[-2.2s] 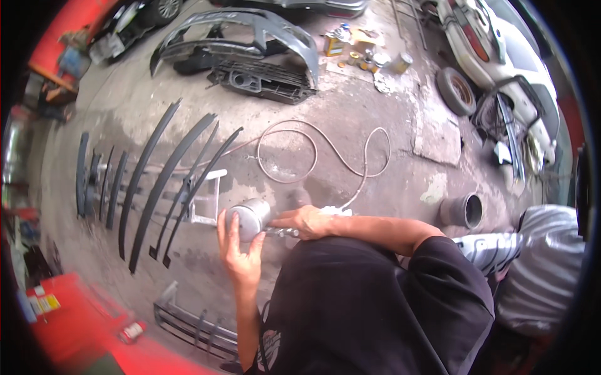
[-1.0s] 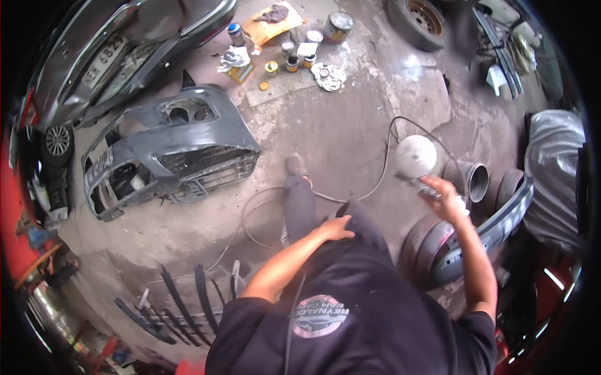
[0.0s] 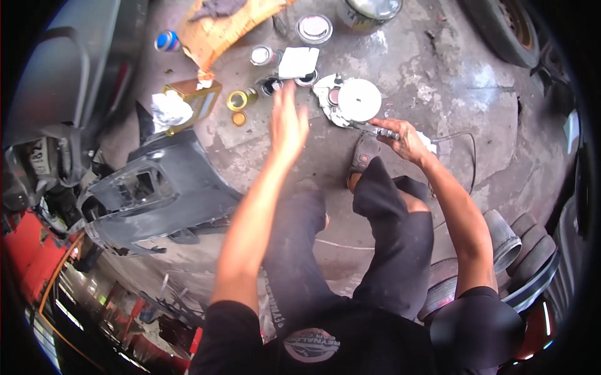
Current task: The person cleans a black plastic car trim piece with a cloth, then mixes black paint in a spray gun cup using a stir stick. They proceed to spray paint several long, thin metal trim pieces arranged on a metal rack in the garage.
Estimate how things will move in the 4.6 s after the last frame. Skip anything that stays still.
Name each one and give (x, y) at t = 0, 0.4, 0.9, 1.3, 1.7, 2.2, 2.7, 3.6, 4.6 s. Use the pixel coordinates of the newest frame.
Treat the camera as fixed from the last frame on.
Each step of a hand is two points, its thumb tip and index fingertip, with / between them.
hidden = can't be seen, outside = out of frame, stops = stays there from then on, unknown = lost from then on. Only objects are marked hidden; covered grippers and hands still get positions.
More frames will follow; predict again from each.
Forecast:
metal spray gun with paint cup: (363, 115) (354, 115) (349, 118) (351, 116) (349, 113) (351, 111) (354, 119) (357, 124) (357, 124)
round white cup lid: (359, 99) (349, 101) (331, 107) (317, 105) (316, 109) (316, 109) (316, 109) (316, 109) hidden
white paper paint strainer: (299, 62) (299, 62) (299, 62) (299, 62) (297, 63) (321, 84) (349, 102) (343, 104) (342, 104)
open blue and yellow paint can: (307, 80) (307, 80) (307, 80) (307, 80) (307, 80) (307, 80) (307, 80) (307, 80) (312, 96)
left hand: (304, 113)/(290, 89) (345, 117)/(337, 86) (336, 121)/(323, 94) (319, 112)/(307, 93) (289, 70)/(278, 57) (306, 100)/(306, 94) (342, 118)/(347, 108) (330, 119)/(335, 102) (319, 107)/(306, 80)
right hand: (378, 140)/(371, 124) (368, 130)/(357, 119) (368, 136)/(355, 123) (364, 135)/(355, 122) (360, 133)/(354, 120) (362, 131)/(353, 119) (360, 130)/(358, 115) (355, 95)/(356, 97) (352, 96)/(351, 94)

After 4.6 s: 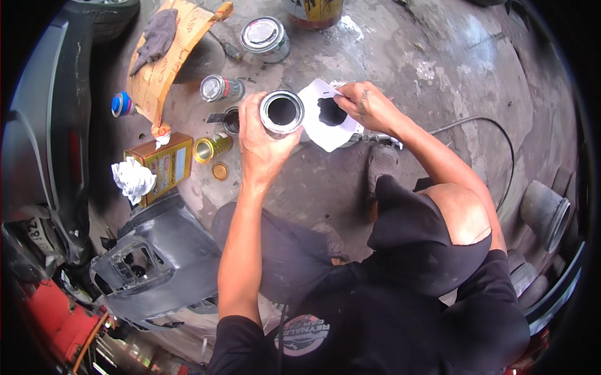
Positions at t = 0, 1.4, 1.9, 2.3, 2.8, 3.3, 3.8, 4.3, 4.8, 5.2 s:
white paper paint strainer: (329, 113) (318, 114) (318, 116) (317, 116) (315, 114) (314, 113) (312, 115) (311, 118) (319, 116) (327, 112)
open blue and yellow paint can: (281, 113) (307, 116) (309, 115) (316, 111) (327, 113) (315, 115) (309, 117) (299, 126) (282, 111) (262, 78)
left hand: (297, 126)/(266, 94) (308, 130)/(322, 96) (304, 132)/(323, 94) (305, 124)/(330, 92) (310, 120)/(338, 94) (302, 136)/(330, 95) (303, 140)/(325, 94) (300, 146)/(317, 96) (293, 129)/(264, 89) (282, 81)/(248, 72)
right hand: (338, 99)/(336, 98) (326, 94)/(327, 96) (325, 94)/(330, 99) (324, 94)/(328, 100) (321, 93)/(325, 98) (321, 93)/(324, 97) (322, 94)/(324, 100) (323, 95)/(325, 98) (329, 96)/(332, 100) (334, 94)/(339, 100)

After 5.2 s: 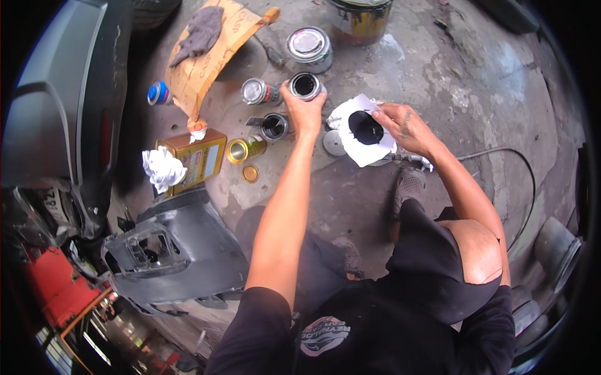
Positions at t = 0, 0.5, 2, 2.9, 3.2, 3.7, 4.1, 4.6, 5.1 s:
white paper paint strainer: (364, 129) (368, 126) (366, 126) (367, 126) (370, 125) (372, 125) (372, 123) (375, 120) (370, 122)
flat stir stick: (255, 122) (255, 122) (266, 128) (260, 127) (256, 135) stops
crumpled white rag: (163, 169) (163, 169) (163, 169) (163, 169) (163, 169) (163, 169) (168, 168) (174, 168) (176, 175)
left hand: (323, 93)/(291, 80) (264, 126)/(244, 121) (269, 130)/(267, 126) (265, 127)/(263, 126) (258, 132)/(255, 134) (222, 161)/(197, 163) (179, 169)/(162, 159) (187, 177)/(162, 149) (188, 184)/(164, 160)
right hand: (374, 113)/(377, 119) (376, 110)/(379, 113) (376, 110)/(379, 113) (376, 109)/(380, 114) (378, 109)/(383, 113) (383, 109)/(393, 116) (381, 108)/(391, 114) (384, 108)/(393, 115) (380, 110)/(384, 113)

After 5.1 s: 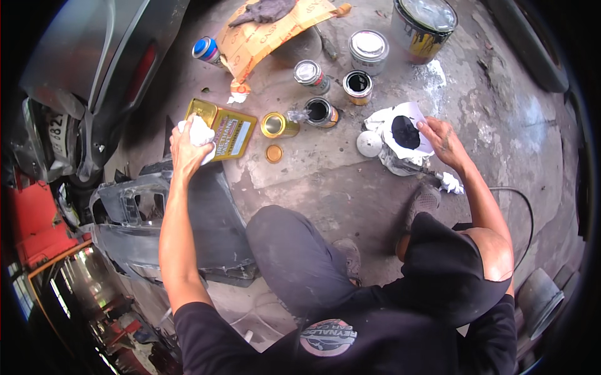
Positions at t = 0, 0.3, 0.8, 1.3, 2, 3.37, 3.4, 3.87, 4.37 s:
gold rectangular urethane thinner tin: (223, 130) (209, 145) (262, 150) (324, 158) (329, 147) (317, 152) (317, 152) (315, 154) (318, 141)
crumpled white rag: (199, 134) (178, 152) (232, 150) (322, 138) (334, 106) (325, 108) (325, 108) (324, 109) (307, 124)
left hand: (209, 146)/(192, 114) (187, 170)/(178, 124) (224, 183)/(247, 113) (314, 163)/(328, 112) (334, 128)/(336, 109) (325, 129)/(322, 113) (324, 129)/(322, 113) (324, 130)/(316, 117) (293, 153)/(316, 99)
right hand: (419, 123)/(420, 127) (418, 123)/(417, 128) (415, 122)/(414, 130) (413, 125)/(410, 130) (413, 128)/(407, 126) (414, 127)/(406, 125) (414, 127)/(406, 125) (413, 128)/(406, 126) (415, 127)/(412, 130)

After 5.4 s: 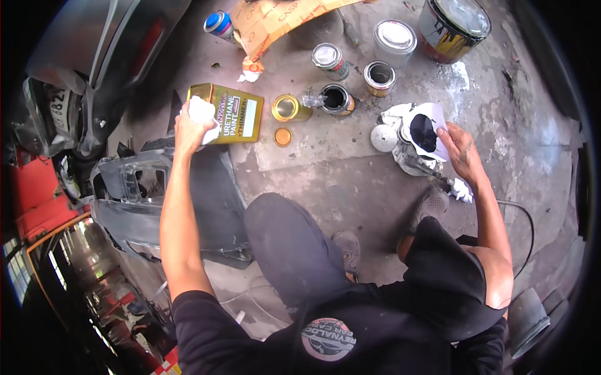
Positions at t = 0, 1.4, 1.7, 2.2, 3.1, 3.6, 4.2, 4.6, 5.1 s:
open blue and yellow paint can: (379, 79) (379, 76) (388, 85) (360, 124) (317, 131) (312, 125) (306, 123) (304, 111) (306, 101)
gold rectangular urethane thinner tin: (228, 114) (241, 111) stops
left hand: (214, 123)/(193, 100) (400, 93)/(379, 76) (399, 99)/(379, 81) (375, 131)/(355, 113) (334, 121)/(309, 118) (330, 111)/(307, 120) (325, 108)/(297, 117) (334, 103)/(292, 103) (340, 98)/(299, 89)

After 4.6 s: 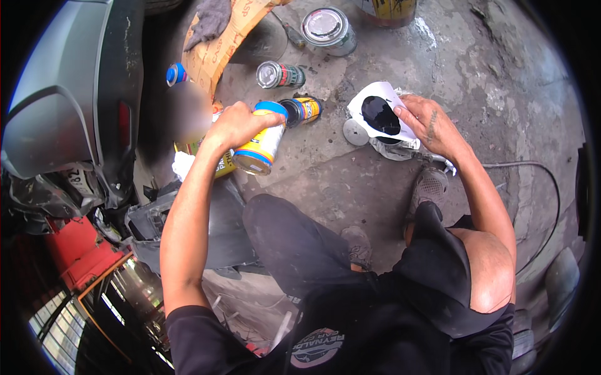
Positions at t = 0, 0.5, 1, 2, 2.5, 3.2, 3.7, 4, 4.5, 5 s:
open blue and yellow paint can: (261, 138) (260, 128) (309, 90) (300, 80) stops
flat stir stick: (251, 134) (251, 134) (251, 134) (251, 134) (271, 120) (280, 116) (280, 115) (281, 117) (280, 113) (275, 115)
left hand: (281, 123)/(252, 132) (284, 116)/(253, 117) (325, 93)/(292, 81) (87, 280)/(79, 271) (275, 120)/(273, 119) (283, 118)/(280, 115) (280, 115)/(277, 112) (282, 120)/(279, 116) (280, 115)/(278, 112) (275, 116)/(272, 113)
right hand: (398, 109)/(401, 112) (397, 109)/(402, 113) (400, 109)/(403, 112) (385, 108)/(389, 109) (401, 107)/(406, 110) stops

